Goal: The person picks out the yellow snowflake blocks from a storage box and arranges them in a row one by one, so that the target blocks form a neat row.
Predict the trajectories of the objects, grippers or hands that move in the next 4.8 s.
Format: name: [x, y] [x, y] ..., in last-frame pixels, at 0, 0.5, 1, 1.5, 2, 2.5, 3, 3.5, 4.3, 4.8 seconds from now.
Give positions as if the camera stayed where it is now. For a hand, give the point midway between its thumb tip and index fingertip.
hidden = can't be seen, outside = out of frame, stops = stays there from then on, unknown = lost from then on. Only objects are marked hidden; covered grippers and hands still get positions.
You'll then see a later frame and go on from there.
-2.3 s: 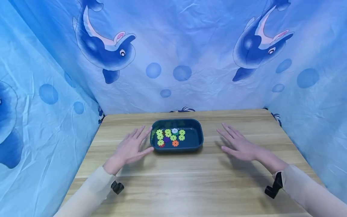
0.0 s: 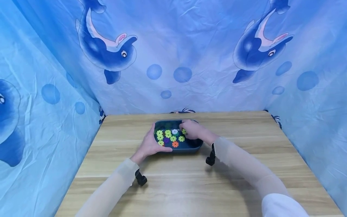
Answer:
yellow snowflake block: [184, 131] [192, 121] [202, 123] [206, 125] [207, 127] [209, 131] [209, 135] [208, 138] stops
right hand: [180, 134] [186, 123] [197, 124] [201, 126] [203, 129] [205, 132] [205, 136] [204, 140] [205, 129] [190, 123]

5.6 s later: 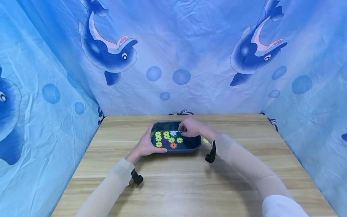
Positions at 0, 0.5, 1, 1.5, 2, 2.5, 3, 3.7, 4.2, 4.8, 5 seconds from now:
yellow snowflake block: [179, 140] [179, 140] [180, 141] [181, 136] [189, 127] [202, 123] [208, 124] [212, 128] [214, 130] [214, 133] [214, 135]
right hand: [177, 133] [175, 141] [175, 143] [175, 138] [184, 129] [197, 125] [204, 125] [209, 129] [211, 131] [211, 135] [211, 136]

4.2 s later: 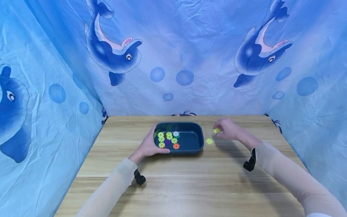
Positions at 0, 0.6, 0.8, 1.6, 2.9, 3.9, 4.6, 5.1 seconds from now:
yellow snowflake block: [217, 131] [217, 134] [217, 136] [216, 140] stops
right hand: [214, 132] [214, 136] [214, 137] [212, 141] [211, 134] [193, 120] [180, 122] [174, 127]

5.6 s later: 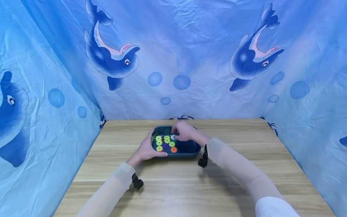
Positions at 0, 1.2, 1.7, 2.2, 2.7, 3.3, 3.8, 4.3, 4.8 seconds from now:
yellow snowflake block: [172, 144] hidden hidden [171, 142] [180, 133] [192, 130] [201, 128] [210, 130] [215, 133]
right hand: [169, 136] [167, 146] [167, 145] [167, 145] [175, 136] [187, 132] [196, 130] [206, 132] [211, 134]

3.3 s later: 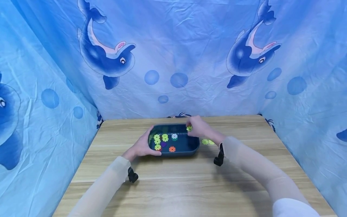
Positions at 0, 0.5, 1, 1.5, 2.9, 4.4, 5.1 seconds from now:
yellow snowflake block: [189, 128] [199, 126] [208, 128] [213, 131] [217, 140] stops
right hand: [184, 131] [194, 128] [203, 130] [209, 132] [214, 142] [199, 125] [182, 123]

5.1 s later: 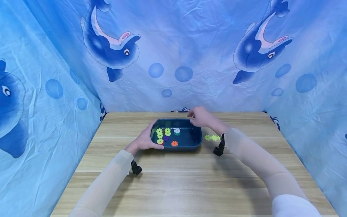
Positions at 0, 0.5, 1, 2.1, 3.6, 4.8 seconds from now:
yellow snowflake block: [160, 141] [160, 141] [160, 141] [159, 142] [191, 125] [209, 123]
right hand: [186, 118] [173, 121] [164, 128] [153, 143] [185, 127] [204, 124]

